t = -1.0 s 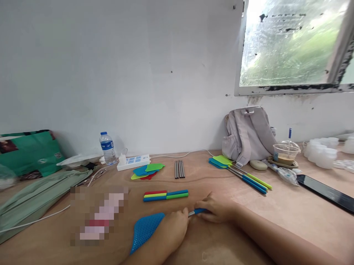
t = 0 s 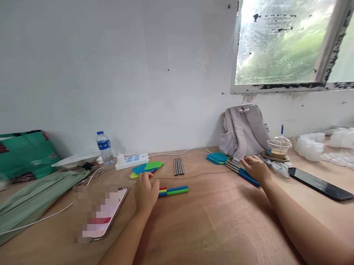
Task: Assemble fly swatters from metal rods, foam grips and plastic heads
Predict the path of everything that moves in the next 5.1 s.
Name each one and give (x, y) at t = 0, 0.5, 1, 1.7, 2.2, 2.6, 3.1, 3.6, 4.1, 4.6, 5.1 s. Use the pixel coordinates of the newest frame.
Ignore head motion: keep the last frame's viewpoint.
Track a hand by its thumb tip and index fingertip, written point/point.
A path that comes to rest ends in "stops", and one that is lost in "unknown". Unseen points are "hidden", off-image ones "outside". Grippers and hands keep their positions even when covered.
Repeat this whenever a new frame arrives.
metal rod: (182, 166) (182, 166) (182, 166) (182, 166) (182, 166) (185, 169) (196, 183) (199, 186) (208, 189) stops
left hand: (153, 180)/(153, 178) (158, 182)/(160, 185) (162, 187)/(166, 189) (166, 193)/(173, 194) (168, 192)/(174, 194) (168, 194)/(174, 194) (172, 197)/(179, 196) (169, 196)/(175, 193) (170, 196)/(176, 195) (172, 194)/(177, 194) (174, 196)/(178, 195)
right hand: (242, 161)/(242, 163) (190, 185)/(187, 182) (187, 178)/(183, 174) (186, 178)/(183, 174) (189, 177)/(184, 175) (193, 179)/(187, 179) (203, 196)/(195, 197) (203, 195)/(195, 196) (195, 193)/(194, 192) (196, 192)/(195, 193) (199, 195)/(196, 192)

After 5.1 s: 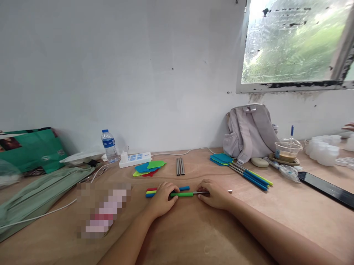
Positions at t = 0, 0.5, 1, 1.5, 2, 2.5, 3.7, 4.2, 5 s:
green foam grip: (183, 194) (183, 195) (184, 196) (186, 194) (186, 190) (189, 199) (189, 196) (191, 200) (191, 199)
metal rod: (212, 192) (213, 193) (215, 194) (214, 192) (214, 191) (212, 197) (207, 192) (206, 198) (205, 197)
left hand: (176, 197)/(180, 195) (175, 197)/(179, 196) (177, 198)/(180, 196) (179, 196)/(183, 195) (178, 192)/(182, 192) (187, 201)/(191, 198) (186, 200)/(190, 199) (189, 204)/(190, 206) (188, 201)/(189, 204)
right hand: (201, 196)/(198, 193) (205, 196)/(200, 196) (205, 196)/(201, 196) (201, 192)/(197, 192) (205, 198)/(195, 186) (206, 206)/(191, 196) (207, 199)/(203, 190) (207, 204)/(205, 195) (204, 202)/(201, 198)

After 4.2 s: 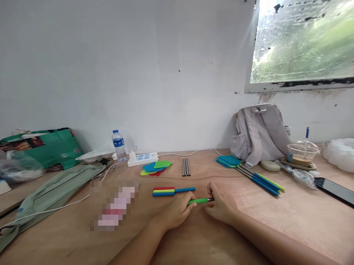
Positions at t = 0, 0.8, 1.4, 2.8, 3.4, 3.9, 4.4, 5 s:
green foam grip: (197, 201) (197, 200) (192, 187) (241, 184) (259, 191) (258, 190) (252, 185) (244, 177)
metal rod: (212, 199) (212, 199) (211, 191) (223, 181) (224, 184) (224, 184) (221, 189) (221, 194)
green plastic swatter head: (163, 164) (163, 164) (165, 164) (187, 186) (192, 193) (191, 193) (187, 193) (191, 201)
left hand: (195, 204)/(196, 206) (194, 202)/(195, 205) (165, 168)/(167, 170) (185, 185)/(178, 176) (191, 192)/(184, 178) (189, 190)/(182, 178) (188, 188)/(182, 181) (198, 203)/(195, 195)
right hand: (213, 206)/(211, 197) (210, 204)/(207, 199) (205, 192)/(203, 192) (219, 178)/(225, 185) (226, 173)/(223, 182) (225, 173)/(222, 182) (218, 179)/(220, 190) (216, 186)/(217, 191)

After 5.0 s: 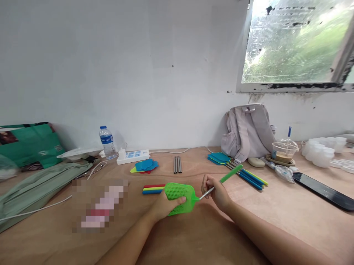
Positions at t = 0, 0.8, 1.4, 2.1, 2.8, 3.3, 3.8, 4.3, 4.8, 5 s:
green foam grip: (231, 174) (236, 185) (236, 189) (232, 187) (229, 184) (232, 182) (213, 184) (243, 166) (251, 178) (251, 178)
metal rod: (210, 191) (208, 186) (205, 188) (207, 190) (207, 190) (205, 182) (193, 181) (227, 157) (234, 166) (234, 166)
green plastic swatter head: (180, 199) (174, 191) (173, 192) (175, 196) (179, 198) (172, 181) (165, 179) (209, 147) (219, 156) (219, 156)
left hand: (188, 200)/(185, 192) (177, 185)/(177, 181) (176, 186)/(177, 183) (182, 196)/(181, 187) (185, 199)/(185, 196) (174, 185)/(172, 181) (165, 177)/(162, 172) (160, 180)/(161, 177) (170, 190)/(173, 182) (172, 188)/(175, 185)
right hand: (205, 183)/(207, 188) (209, 177)/(207, 186) (204, 184)/(204, 187) (204, 186)/(207, 196) (204, 188)/(209, 195) (204, 178)/(207, 180) (210, 187)/(210, 184) (237, 165)/(234, 162) (221, 172)/(217, 170) (199, 181)/(194, 179)

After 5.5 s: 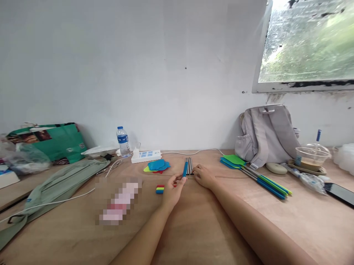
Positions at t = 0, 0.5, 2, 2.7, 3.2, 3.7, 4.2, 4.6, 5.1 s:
blue foam grip: (185, 171) (177, 176) (196, 190) (195, 190) (199, 196) (206, 203) (205, 203) (199, 194) (202, 197)
metal rod: (191, 166) (191, 165) (224, 189) (223, 192) (230, 196) (228, 203) (225, 204) (215, 193) (218, 196)
left hand: (186, 178)/(185, 174) (178, 176)/(180, 178) (190, 188)/(190, 197) (190, 189)/(190, 197) (196, 196)/(197, 195) (205, 206)/(207, 202) (204, 205)/(206, 203) (194, 198)/(197, 195) (198, 201)/(200, 200)
right hand: (197, 175)/(192, 173) (198, 175)/(193, 176) (211, 190)/(205, 187) (210, 191)/(204, 188) (212, 208)/(205, 192) (210, 211)/(207, 202) (208, 208)/(204, 201) (216, 197)/(212, 193) (216, 198)/(213, 192)

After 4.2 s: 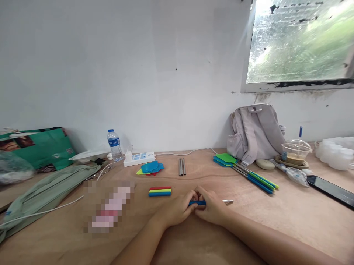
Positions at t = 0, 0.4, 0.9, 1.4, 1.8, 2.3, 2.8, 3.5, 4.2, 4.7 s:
blue foam grip: (196, 203) (190, 195) (193, 197) (189, 194) (185, 194) (185, 195) (186, 192) (187, 193) (196, 177) (226, 204)
metal rod: (215, 202) (207, 193) (209, 195) (208, 194) (204, 194) (204, 195) (206, 193) (206, 193) (210, 187) (196, 185)
blue plastic swatter head: (150, 167) (150, 167) (150, 167) (150, 167) (150, 167) (151, 167) (154, 170) (155, 172) (147, 161) (166, 168)
left hand: (196, 205)/(198, 203) (186, 199)/(189, 196) (191, 201)/(193, 200) (186, 198)/(187, 190) (153, 172)/(156, 170) (149, 174)/(152, 169) (152, 180)/(154, 169) (157, 181)/(153, 170) (144, 169)/(138, 166) (171, 174)/(169, 174)
right hand: (201, 208)/(197, 202) (209, 196)/(205, 192) (209, 198)/(206, 192) (200, 199)/(196, 192) (198, 198)/(194, 194) (200, 198)/(195, 195) (201, 197)/(196, 194) (203, 197)/(196, 193) (204, 186)/(202, 183) (206, 193)/(206, 194)

